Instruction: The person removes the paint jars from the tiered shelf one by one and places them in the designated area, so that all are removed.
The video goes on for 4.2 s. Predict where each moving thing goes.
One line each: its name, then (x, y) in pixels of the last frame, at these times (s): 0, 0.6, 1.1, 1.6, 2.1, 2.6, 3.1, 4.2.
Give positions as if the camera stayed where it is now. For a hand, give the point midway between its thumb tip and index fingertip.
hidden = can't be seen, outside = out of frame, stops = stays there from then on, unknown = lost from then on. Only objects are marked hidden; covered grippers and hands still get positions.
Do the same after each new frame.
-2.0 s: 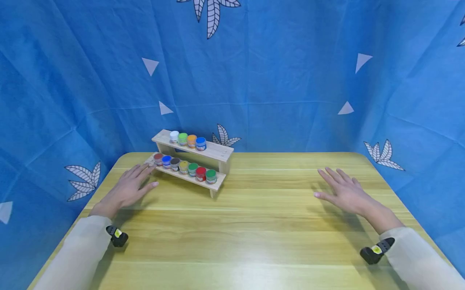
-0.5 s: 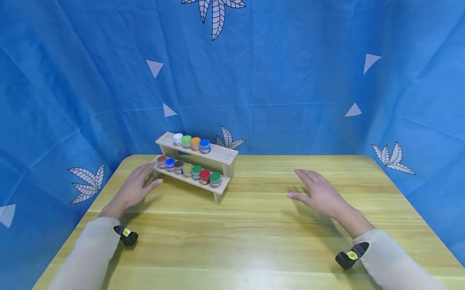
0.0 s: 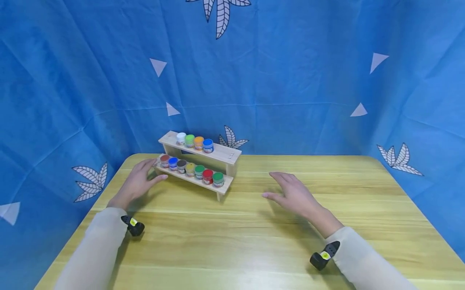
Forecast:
two-tier wooden shelf: (198, 163) (198, 163) (198, 162) (198, 162) (195, 165) (195, 168) (199, 170) (208, 181)
left hand: (164, 167) (167, 164) (168, 165) (168, 167) (163, 173) (162, 179) (164, 185) (170, 199)
right hand: (267, 182) (242, 184) (228, 185) (225, 188) (229, 188) (233, 188) (238, 189) (253, 199)

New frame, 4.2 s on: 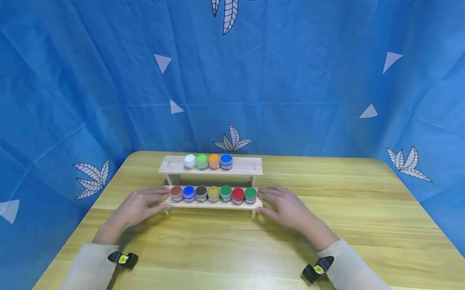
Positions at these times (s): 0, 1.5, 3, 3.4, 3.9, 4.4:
blue paint jar: (227, 162) (227, 162) (226, 162) (234, 162) (254, 157) (270, 158)
right hand: (257, 201) (254, 183) (226, 159) (233, 159) (252, 156) (268, 156)

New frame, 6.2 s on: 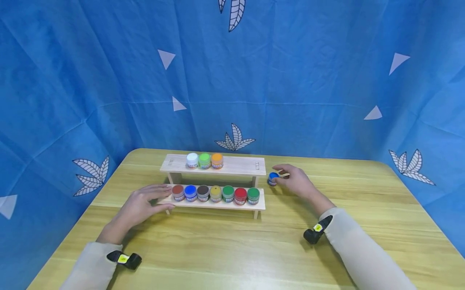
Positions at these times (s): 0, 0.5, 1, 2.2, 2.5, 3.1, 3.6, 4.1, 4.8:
orange paint jar: (217, 160) (217, 160) (217, 160) (217, 160) (217, 160) (224, 161) (244, 156) (269, 154) (286, 166)
right hand: (274, 172) (273, 160) (256, 157) (217, 159) (215, 159) (223, 161) (242, 155) (266, 153) (283, 164)

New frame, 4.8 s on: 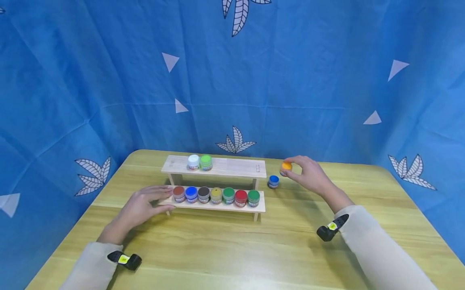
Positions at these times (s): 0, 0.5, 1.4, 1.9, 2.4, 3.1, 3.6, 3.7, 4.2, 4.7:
orange paint jar: (286, 168) (288, 176) (287, 183) stops
right hand: (283, 167) (285, 173) (284, 180) (285, 178) (278, 167) (253, 158) (232, 159) (228, 160) (214, 158) (207, 161)

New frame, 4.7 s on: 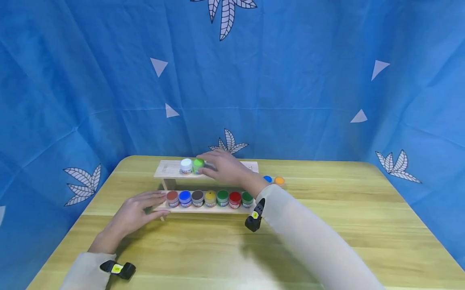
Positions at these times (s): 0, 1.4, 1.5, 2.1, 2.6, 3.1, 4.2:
light green paint jar: (198, 166) (211, 167) (215, 166) (237, 159) (256, 158) (273, 160) (295, 176)
right hand: (200, 164) (210, 165) (213, 164) (236, 156) (255, 156) (272, 158) (293, 172)

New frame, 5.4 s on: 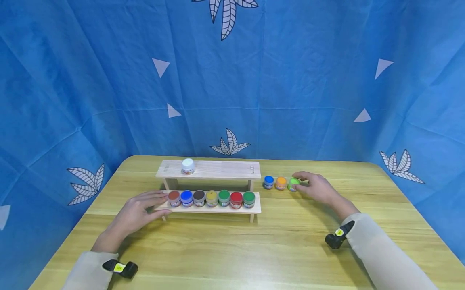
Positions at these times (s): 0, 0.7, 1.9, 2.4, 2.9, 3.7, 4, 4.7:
white paint jar: (188, 166) (188, 166) (188, 166) (188, 166) (188, 166) (188, 166) (190, 167) (206, 169)
right hand: (293, 179) (283, 171) (234, 166) (217, 165) (201, 163) (186, 164) (187, 166) (204, 167)

